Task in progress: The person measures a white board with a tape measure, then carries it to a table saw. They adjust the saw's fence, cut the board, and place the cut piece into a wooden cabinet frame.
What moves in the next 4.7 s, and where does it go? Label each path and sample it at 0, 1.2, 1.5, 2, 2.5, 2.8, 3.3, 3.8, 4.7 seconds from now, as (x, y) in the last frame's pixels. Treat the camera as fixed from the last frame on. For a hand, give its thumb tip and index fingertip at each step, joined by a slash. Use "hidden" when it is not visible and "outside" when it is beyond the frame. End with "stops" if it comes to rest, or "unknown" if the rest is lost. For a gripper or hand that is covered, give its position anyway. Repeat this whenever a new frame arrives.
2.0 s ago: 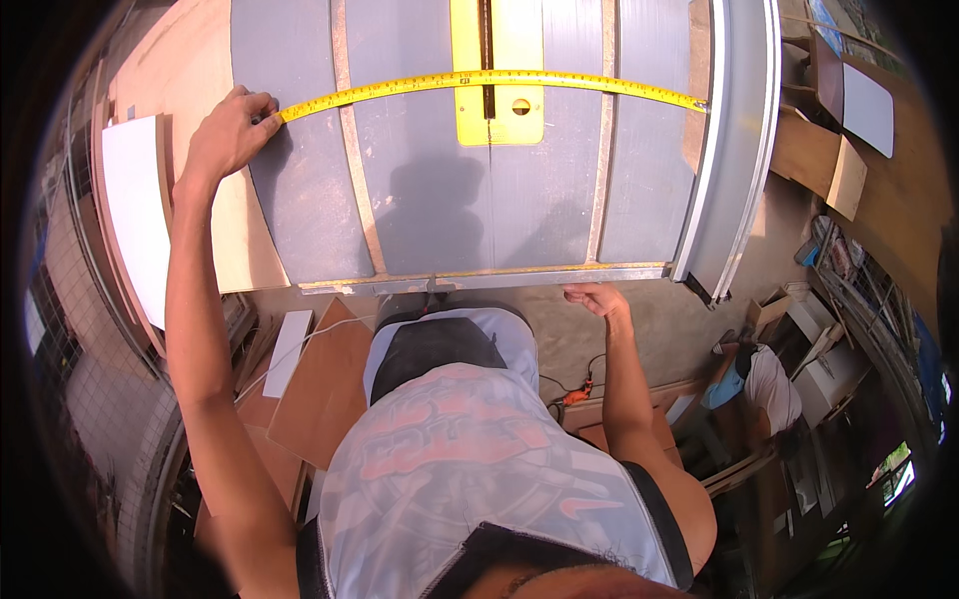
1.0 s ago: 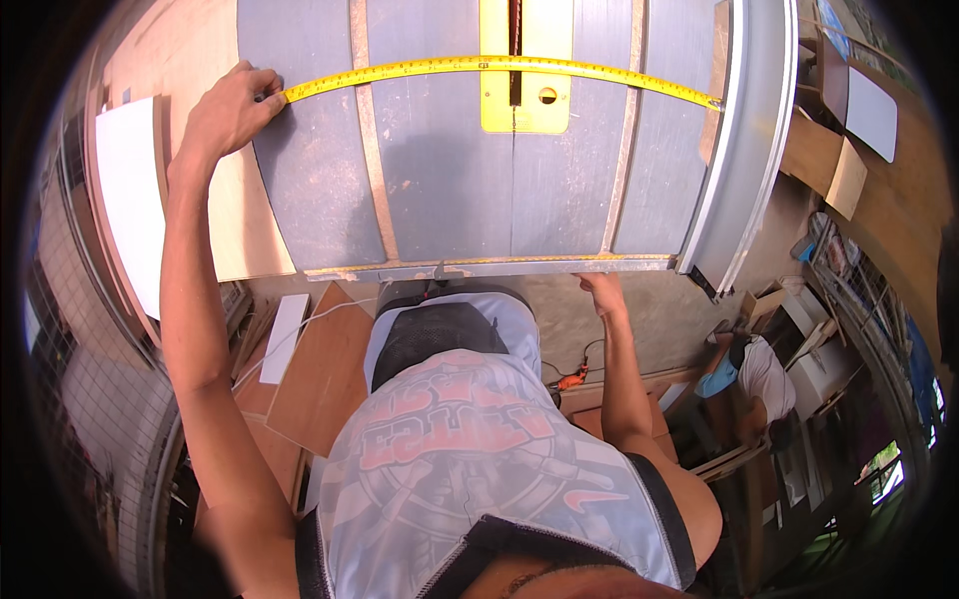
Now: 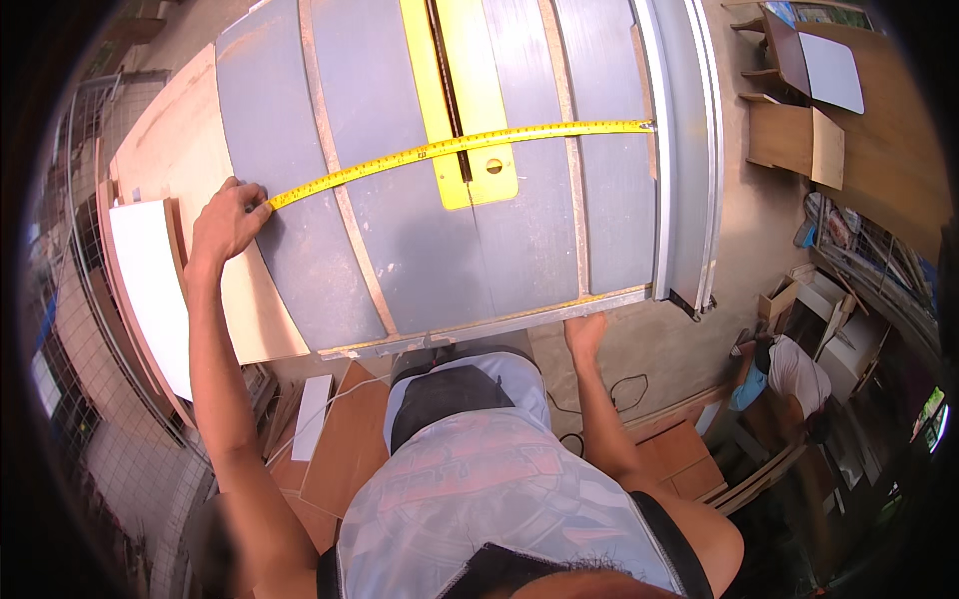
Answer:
tape measure with yellow blade: (258, 205) (254, 204) (255, 201) (253, 202) (244, 214) (245, 229) (245, 228) (245, 216) (239, 198)
left hand: (265, 207)/(257, 208) (260, 205)/(255, 204) (260, 203)/(253, 204) (261, 204)/(255, 203) (259, 214)/(253, 214) (263, 229)/(256, 229) (262, 228)/(257, 229) (262, 218)/(256, 219) (256, 199)/(249, 200)
right hand: (571, 305)/(580, 298) (567, 314)/(574, 303) (566, 311)/(571, 301) (566, 310)/(572, 298) (563, 310)/(568, 296) (560, 320)/(559, 302) (562, 325)/(557, 312) (560, 316)/(564, 298) (564, 316)/(566, 300)

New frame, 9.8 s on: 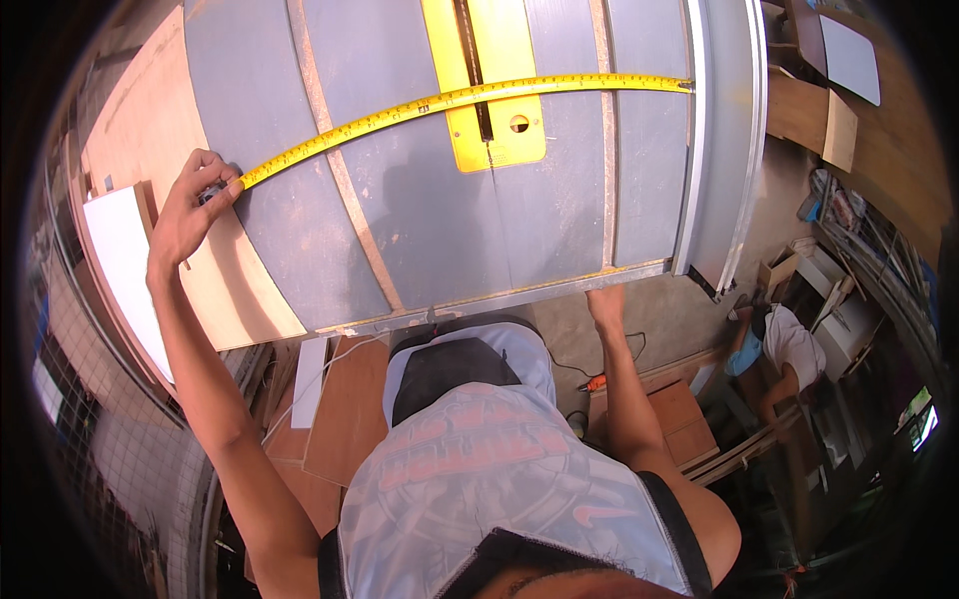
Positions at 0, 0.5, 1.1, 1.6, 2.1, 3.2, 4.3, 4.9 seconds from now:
tape measure with yellow blade: (216, 190) (220, 205) (220, 214) (217, 201) (215, 191) stops
silver table saw fence: (731, 102) (718, 94) (704, 85) (704, 93) (718, 99) (730, 97) stops
left hand: (235, 189)/(225, 192) (240, 204)/(232, 203) (239, 214)/(233, 211) (235, 199)/(226, 200) (235, 187)/(227, 189) stops

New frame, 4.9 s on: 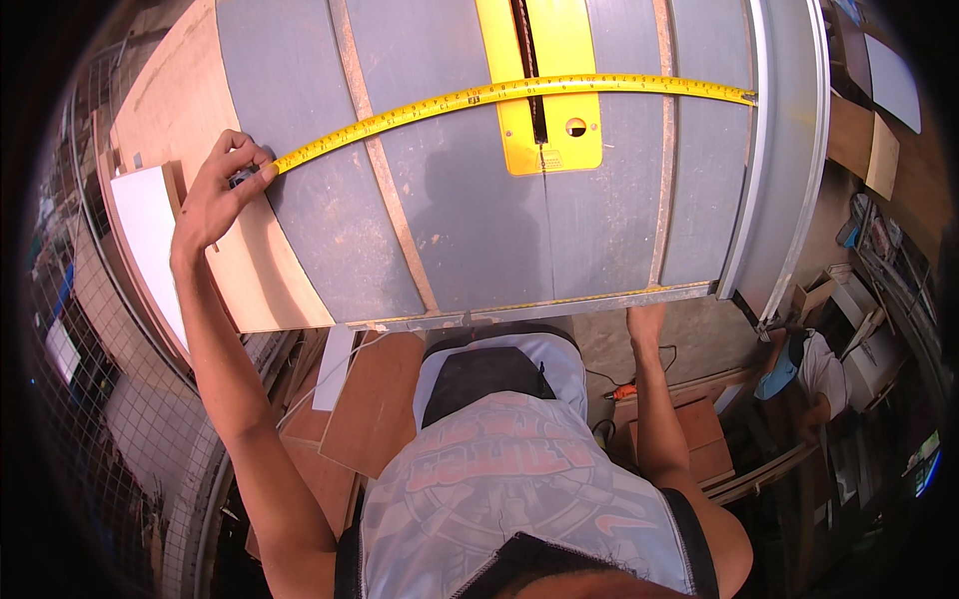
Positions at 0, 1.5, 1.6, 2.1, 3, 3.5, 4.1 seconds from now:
tape measure with yellow blade: (246, 175) (248, 173) (246, 174) (247, 176) (237, 200) (233, 203) (238, 194)
silver table saw fence: (791, 120) (792, 115) (792, 112) (794, 108) (794, 84) (800, 90) (790, 108)
right hand: (629, 290)/(632, 289) (630, 289)/(632, 287) (629, 289)/(633, 286) (629, 293)/(631, 287) (634, 316)/(633, 318) (633, 322)/(632, 320) (624, 317)/(627, 317)

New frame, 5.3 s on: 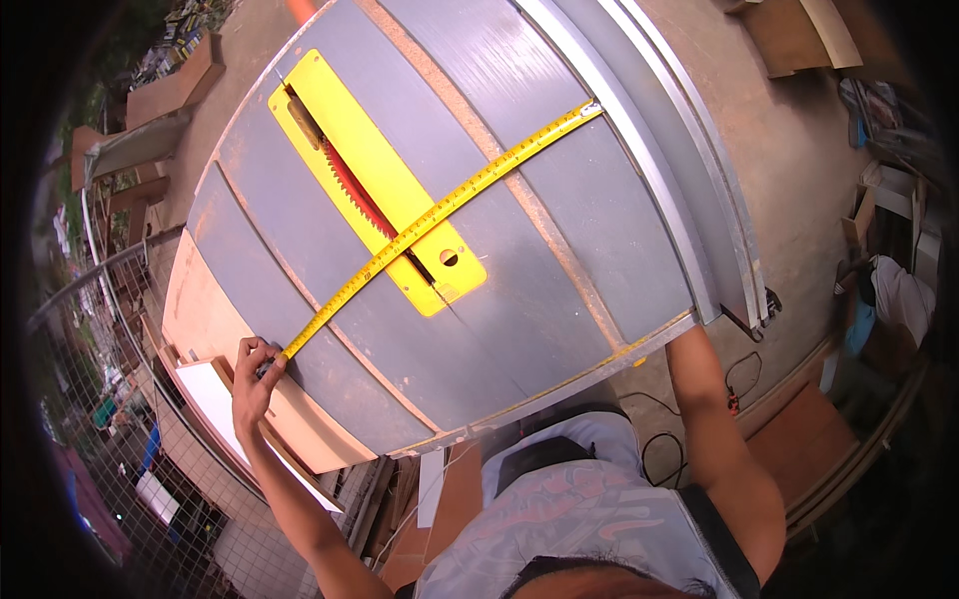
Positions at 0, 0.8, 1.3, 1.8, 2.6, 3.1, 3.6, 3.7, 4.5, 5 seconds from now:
tape measure with yellow blade: (268, 364) (343, 456) (308, 448) (307, 459) stops
white board with handwritten marking: (218, 413) (218, 413) (218, 413) (265, 401) (259, 426) (251, 433) (247, 432) (246, 429) (317, 529) (464, 464)
left hand: (282, 362)/(277, 362) (347, 460)/(330, 433) (317, 437)/(294, 434) (322, 490)/(329, 486) (299, 524)/(296, 508) (292, 530)/(287, 514) (289, 530)/(282, 514) (289, 527)/(283, 512) outside (572, 558)/(548, 546)
right hand: (665, 261)/(668, 257) (623, 350)/(629, 347) (491, 331)/(478, 329) (468, 304)/(448, 299) unknown

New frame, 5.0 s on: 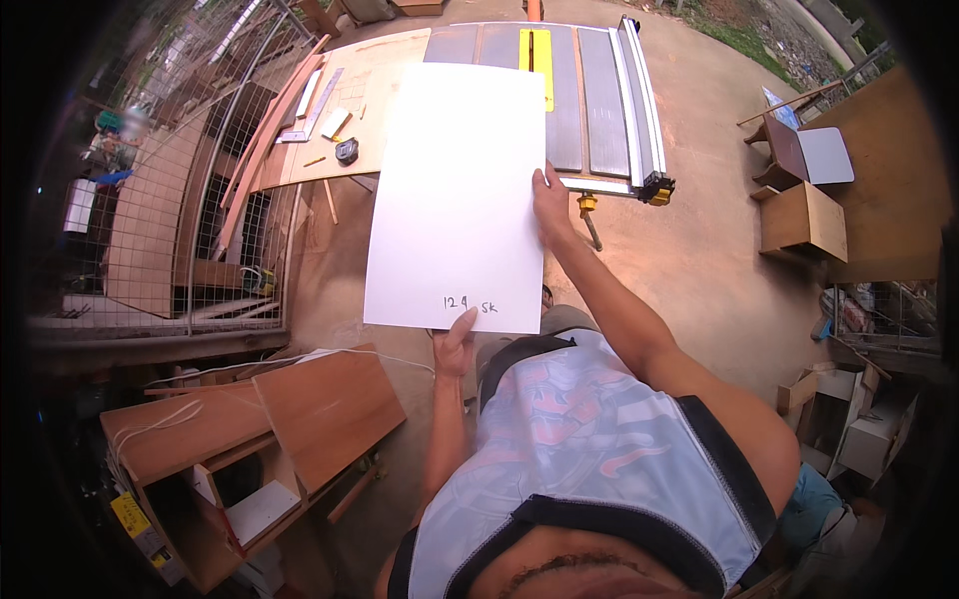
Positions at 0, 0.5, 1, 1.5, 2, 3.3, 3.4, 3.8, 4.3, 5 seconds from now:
white board with handwritten marking: (460, 195) (558, 231) (574, 221) (573, 215) (573, 201) (574, 178) (574, 179) (574, 174) (572, 167) (569, 155)
left hand: (472, 312)/(461, 287) (554, 335)/(555, 328) (538, 323)/(535, 320) (540, 319)/(541, 324) (545, 298)/(540, 306) (542, 272)/(536, 280) (542, 270)/(536, 278) (542, 264)/(537, 273) (541, 255)/(535, 262) (541, 233)/(535, 240)
right hand: (540, 173)/(542, 162) (619, 225)/(620, 220) (600, 183)/(607, 165) (586, 154)/(591, 133) unknown

